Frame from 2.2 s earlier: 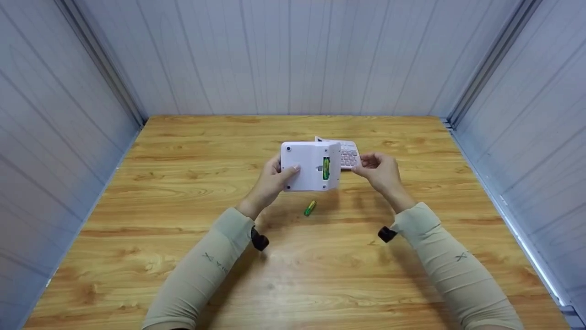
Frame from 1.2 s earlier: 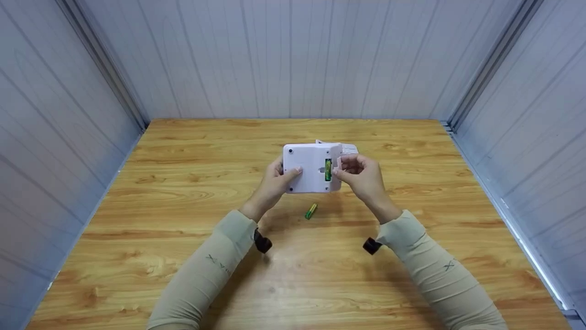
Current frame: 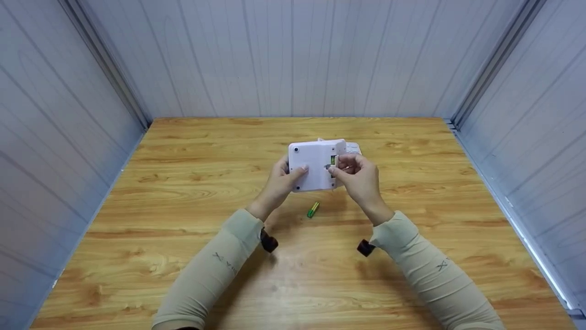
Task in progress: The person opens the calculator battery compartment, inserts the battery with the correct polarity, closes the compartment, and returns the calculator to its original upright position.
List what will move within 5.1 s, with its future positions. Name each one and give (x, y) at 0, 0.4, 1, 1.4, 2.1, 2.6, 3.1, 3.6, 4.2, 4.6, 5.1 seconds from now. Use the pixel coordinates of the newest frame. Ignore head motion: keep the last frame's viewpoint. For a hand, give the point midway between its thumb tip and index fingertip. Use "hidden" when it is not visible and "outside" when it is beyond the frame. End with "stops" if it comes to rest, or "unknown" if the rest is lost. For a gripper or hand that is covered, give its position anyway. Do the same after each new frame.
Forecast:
left hand: (303, 158) (306, 159) (304, 159) (302, 158) (301, 158) (302, 158) (304, 160) (305, 165) (309, 172) (311, 175) (312, 175)

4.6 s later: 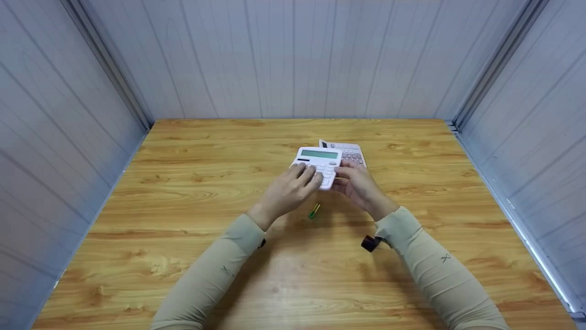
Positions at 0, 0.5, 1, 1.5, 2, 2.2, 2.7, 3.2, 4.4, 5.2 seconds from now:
pale pink calculator: (317, 168) (319, 168) (320, 168) (322, 169) (319, 169) (319, 168) (313, 170) (306, 167) (289, 160) (285, 169)
left hand: (313, 176) (314, 177) (318, 186) (311, 175) (295, 158) (291, 157) (288, 161) (282, 161) (267, 155) (262, 166)
right hand: (330, 165) (330, 167) (334, 166) (339, 165) (337, 165) (336, 165) (331, 164) (324, 161) (307, 156) (301, 166)

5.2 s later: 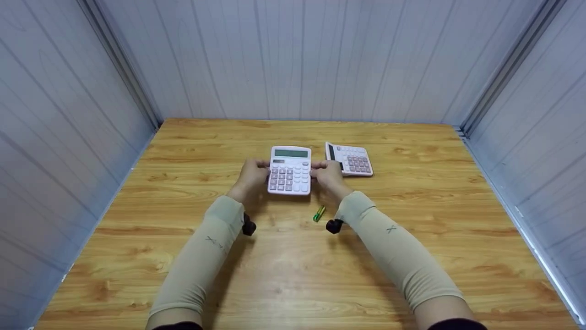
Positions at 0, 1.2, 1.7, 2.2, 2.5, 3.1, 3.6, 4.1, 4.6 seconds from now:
left hand: (268, 167) (266, 176) (265, 169) (272, 155) (284, 155) (307, 157) (317, 159) (325, 162) (330, 163)
right hand: (306, 168) (305, 176) (307, 171) (327, 159) (340, 157) (364, 155) (372, 157) (370, 159) (369, 161)

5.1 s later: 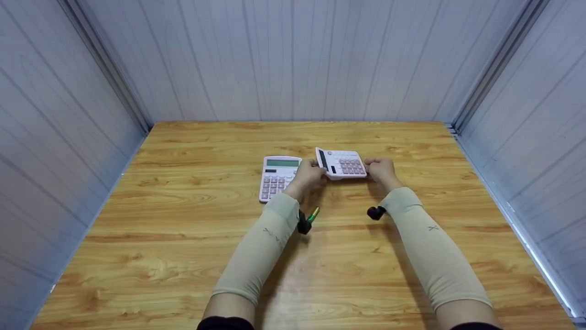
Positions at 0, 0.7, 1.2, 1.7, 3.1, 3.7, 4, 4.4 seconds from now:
pale pink calculator: (341, 164) (336, 157) (333, 156) (330, 156) (329, 187) (327, 192) stops
left hand: (322, 166) (312, 160) (307, 155) (301, 154) (304, 168) stops
right hand: (362, 163) (356, 162) (353, 162) (350, 165) (342, 169) (338, 178) stops

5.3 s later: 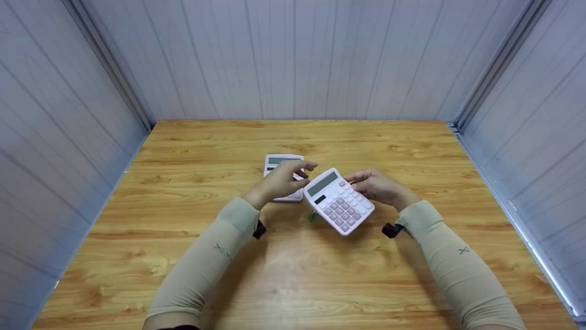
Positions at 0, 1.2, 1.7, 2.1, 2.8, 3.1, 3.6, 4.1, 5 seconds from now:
pale pink calculator: (338, 201) (347, 200) (334, 187) (336, 177) (336, 168) (335, 167) (337, 171) (340, 165) (343, 161)
small pale battery cover: hidden hidden hidden (327, 189) (328, 174) (327, 172) (328, 174) (327, 165) (325, 161)
left hand: (310, 172) (318, 193) (314, 187) (313, 182) (313, 164) (313, 159) (315, 161) (311, 151) (323, 154)
right hand: (342, 183) (346, 173) (358, 172) (354, 173) (351, 159) (351, 158) (345, 162) (347, 156) (346, 156)

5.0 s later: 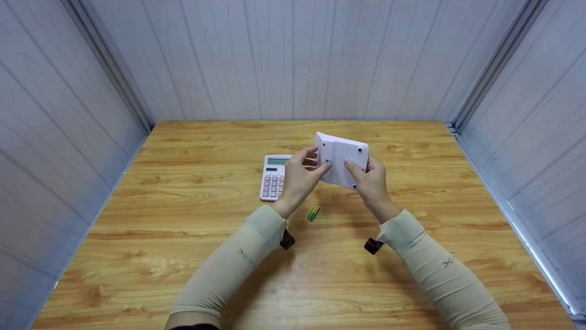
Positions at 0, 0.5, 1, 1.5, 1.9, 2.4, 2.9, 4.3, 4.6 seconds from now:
pale pink calculator: (342, 161) (340, 162) (340, 162) (345, 163) (347, 163) (353, 163) (354, 164) stops
small pale battery cover: (324, 161) (323, 163) (322, 163) (324, 161) (324, 160) (310, 160) (302, 175) (295, 218) hidden
left hand: (322, 154) (322, 155) (323, 155) (322, 155) (322, 156) (311, 157) (301, 173) (292, 218) (299, 215)
right hand: (344, 156) (343, 159) (341, 159) (346, 158) (349, 157) (356, 158) (357, 159) (360, 162) (361, 162)

